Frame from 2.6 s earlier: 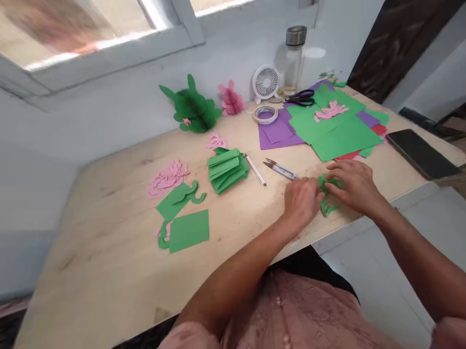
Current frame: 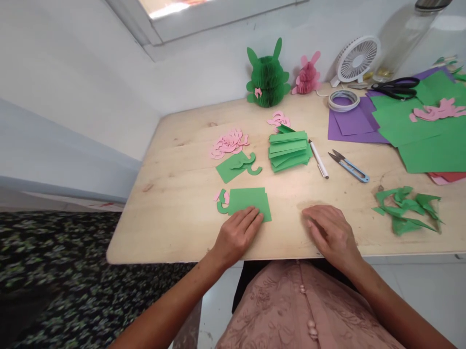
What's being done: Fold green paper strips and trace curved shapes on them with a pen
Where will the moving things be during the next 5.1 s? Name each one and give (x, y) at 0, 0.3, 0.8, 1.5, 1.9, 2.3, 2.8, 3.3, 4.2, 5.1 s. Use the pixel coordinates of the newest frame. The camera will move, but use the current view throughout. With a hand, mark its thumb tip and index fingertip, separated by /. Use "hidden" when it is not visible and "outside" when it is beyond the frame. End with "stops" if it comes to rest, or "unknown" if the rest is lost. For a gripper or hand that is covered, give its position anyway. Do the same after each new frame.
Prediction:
green paper rectangle: (251, 208) (251, 206) (280, 219) (310, 232) (303, 236) (305, 232) (304, 228) stops
left hand: (256, 227)/(265, 220) (257, 224)/(263, 221) (283, 236)/(289, 233) (290, 233)/(301, 227) (295, 248)/(301, 249) (295, 243)/(304, 243) (292, 237)/(296, 232) (304, 266)/(307, 246) (308, 264)/(307, 238) (308, 262)/(306, 236)
right hand: (310, 224)/(302, 216) (310, 224)/(302, 216) (303, 233)/(294, 227) (340, 240)/(330, 239) (334, 251)/(326, 252) (329, 244)/(323, 242) (329, 239)/(326, 238) (326, 236)/(326, 237) (322, 242)/(315, 228) (320, 240)/(314, 227)

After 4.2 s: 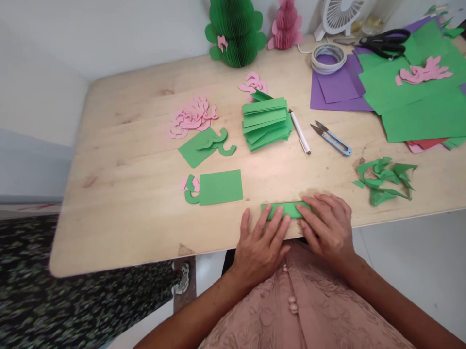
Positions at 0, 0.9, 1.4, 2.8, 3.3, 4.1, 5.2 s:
right hand: (304, 221)/(297, 209) (302, 220)/(296, 208) (301, 219)/(297, 208) (301, 220)/(296, 207) (296, 231)/(290, 219) (316, 231)/(310, 221) (307, 233)/(302, 225)

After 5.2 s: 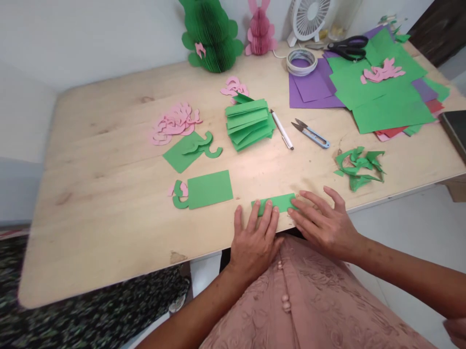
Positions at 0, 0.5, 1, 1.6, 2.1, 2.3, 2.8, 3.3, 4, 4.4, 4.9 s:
green paper rectangle: (275, 205) (275, 204) (274, 205) (274, 205) (274, 204) (274, 205) (274, 205) (274, 206) (270, 207) (270, 206) (276, 193)
left hand: (283, 237)/(278, 212) (283, 237)/(278, 211) (284, 236)/(278, 211) (283, 237)/(278, 211) (283, 237)/(282, 211) (281, 237)/(277, 212) (265, 244)/(256, 216) (269, 234)/(264, 207) (263, 219)/(267, 210) (262, 217)/(269, 211) (277, 195)/(273, 204)
right hand: (297, 223)/(292, 216) (307, 217)/(302, 208) (296, 223)/(290, 215) (291, 223)/(283, 212) (294, 223)/(287, 211) (294, 223)/(285, 213) (294, 224)/(286, 213) (294, 220)/(284, 208) (284, 215)/(279, 204) (286, 206)/(277, 206) (283, 192)/(276, 199)

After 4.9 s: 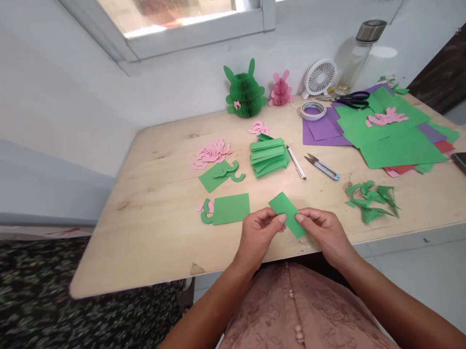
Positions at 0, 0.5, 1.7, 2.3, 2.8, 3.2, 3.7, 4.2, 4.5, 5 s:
green paper rectangle: (288, 215) (292, 222) (291, 228) (288, 221) (282, 212) (272, 158) hidden hidden hidden hidden
green paper rectangle: (232, 208) (232, 208) (232, 208) (232, 208) (232, 208) (232, 208) (232, 208) (243, 216) (243, 214) (262, 215)
left hand: (289, 217)/(286, 225) (295, 216)/(290, 221) (290, 201)/(285, 205) (281, 196)/(279, 201) (270, 191)/(266, 201) (259, 156)/(255, 158) (245, 207)/(244, 193) (258, 230)/(257, 212) (247, 224)/(252, 218) (262, 221)/(272, 213)
right hand: (294, 215)/(288, 222) (297, 223)/(294, 235) (297, 229)/(298, 245) (304, 224)/(306, 245) (308, 218)/(309, 237) (307, 221)/(307, 237) (306, 224)/(307, 239) (306, 225)/(307, 239) (304, 225)/(306, 238) (298, 229)/(291, 209)

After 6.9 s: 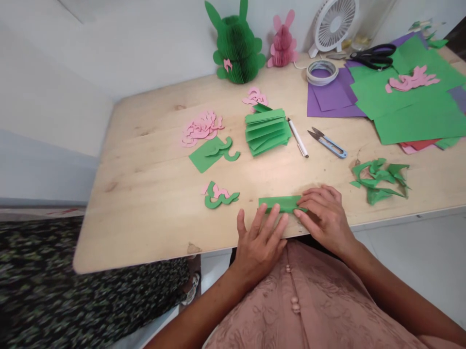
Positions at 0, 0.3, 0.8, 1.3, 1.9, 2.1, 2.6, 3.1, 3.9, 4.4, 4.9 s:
left hand: (284, 238)/(287, 218) (287, 236)/(285, 212) stops
right hand: (297, 210)/(298, 213) (298, 209)/(297, 201) (297, 214)/(293, 206) (296, 213)/(292, 205) (296, 211)/(290, 204) (296, 211)/(291, 204) (296, 211)/(290, 204) (295, 211)/(291, 204) (295, 211)/(291, 203) (297, 212)/(292, 203) (290, 217)/(284, 208)

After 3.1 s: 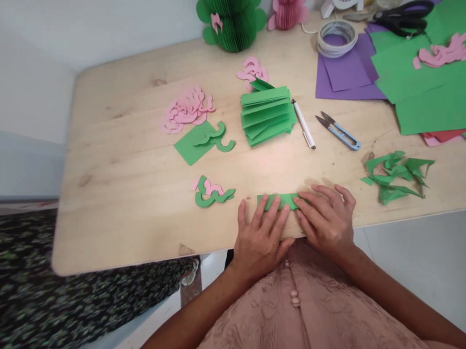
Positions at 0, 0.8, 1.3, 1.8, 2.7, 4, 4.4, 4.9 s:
right hand: (299, 211)/(295, 203) (299, 211)/(294, 203) (302, 213)/(297, 204) (293, 218)/(287, 209) (308, 224)/(301, 216) (300, 226)/(292, 209) (307, 229)/(302, 207) (298, 231)/(291, 210)

